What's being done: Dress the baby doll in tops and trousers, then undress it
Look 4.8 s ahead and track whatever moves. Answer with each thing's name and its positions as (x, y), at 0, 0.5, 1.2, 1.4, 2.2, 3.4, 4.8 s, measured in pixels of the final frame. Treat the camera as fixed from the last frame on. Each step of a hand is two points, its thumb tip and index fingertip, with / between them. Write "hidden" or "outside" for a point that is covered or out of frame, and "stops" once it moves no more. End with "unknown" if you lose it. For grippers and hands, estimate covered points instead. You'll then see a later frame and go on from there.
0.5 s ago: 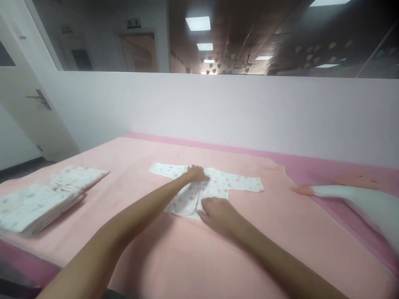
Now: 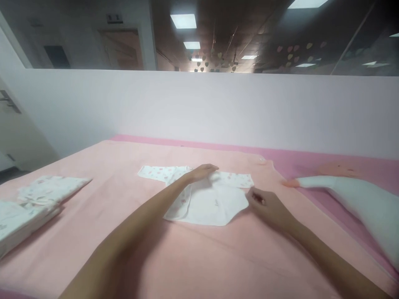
left hand: (216, 168)/(218, 169) (216, 174)/(217, 170) (221, 175)/(221, 169) (219, 173)/(218, 168) (217, 196)/(219, 173) (195, 180)/(186, 181) (179, 172)/(180, 165)
right hand: (248, 196)/(259, 205) (246, 204)/(254, 210) (231, 236)/(218, 214) (234, 230)/(221, 216) (234, 227)/(224, 222) (197, 211)/(208, 221) (141, 233)/(139, 205)

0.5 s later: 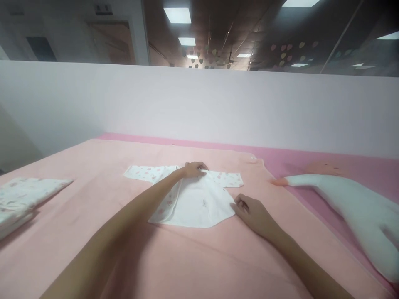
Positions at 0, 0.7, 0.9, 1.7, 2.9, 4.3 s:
white baby top with pink print: (192, 198) (190, 198) (191, 199) (190, 199) (185, 195) (182, 198)
left hand: (206, 174)/(207, 170) (211, 176)/(211, 169) (209, 173)/(209, 168) (206, 197)/(209, 173) (184, 180)/(175, 182) (168, 173)/(170, 165)
right hand: (234, 205)/(242, 212) (216, 239)/(204, 217) (219, 233)/(207, 219) (219, 230)/(209, 225) (180, 214)/(192, 225) (118, 241)/(120, 209)

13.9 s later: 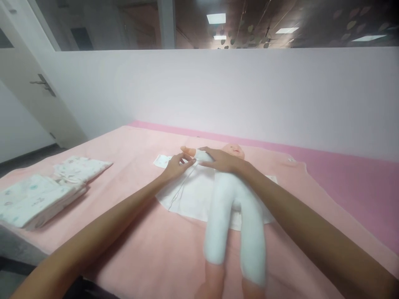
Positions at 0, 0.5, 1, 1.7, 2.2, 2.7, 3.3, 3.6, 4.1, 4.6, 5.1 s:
white baby top with pink print: (198, 193) (199, 195) (197, 194) (198, 194) (222, 202) (227, 204) (227, 205) (227, 205) (223, 203) (222, 201) (228, 201)
baby doll with white cloth body: (236, 187) (233, 187) (232, 186) (230, 183) (196, 178) (198, 178) (197, 177) (197, 177) stops
left hand: (195, 161)/(192, 162) (188, 167)/(186, 169) (184, 161)/(184, 163) (186, 163)/(184, 164) (188, 157)/(186, 159) (163, 158)/(168, 159) (169, 154)/(173, 149) (243, 195)/(247, 187) (241, 171)/(245, 163) (234, 173)/(233, 169) (238, 179)/(235, 169)
right hand: (201, 165)/(199, 153) (199, 163)/(200, 162) (192, 168)/(197, 164) (249, 178)/(247, 174) (217, 172)/(222, 165) (216, 177)/(217, 168) (250, 180)/(243, 177) (255, 186)/(246, 184) (233, 183)/(239, 184) (236, 181)/(241, 185) (241, 171)/(249, 177)

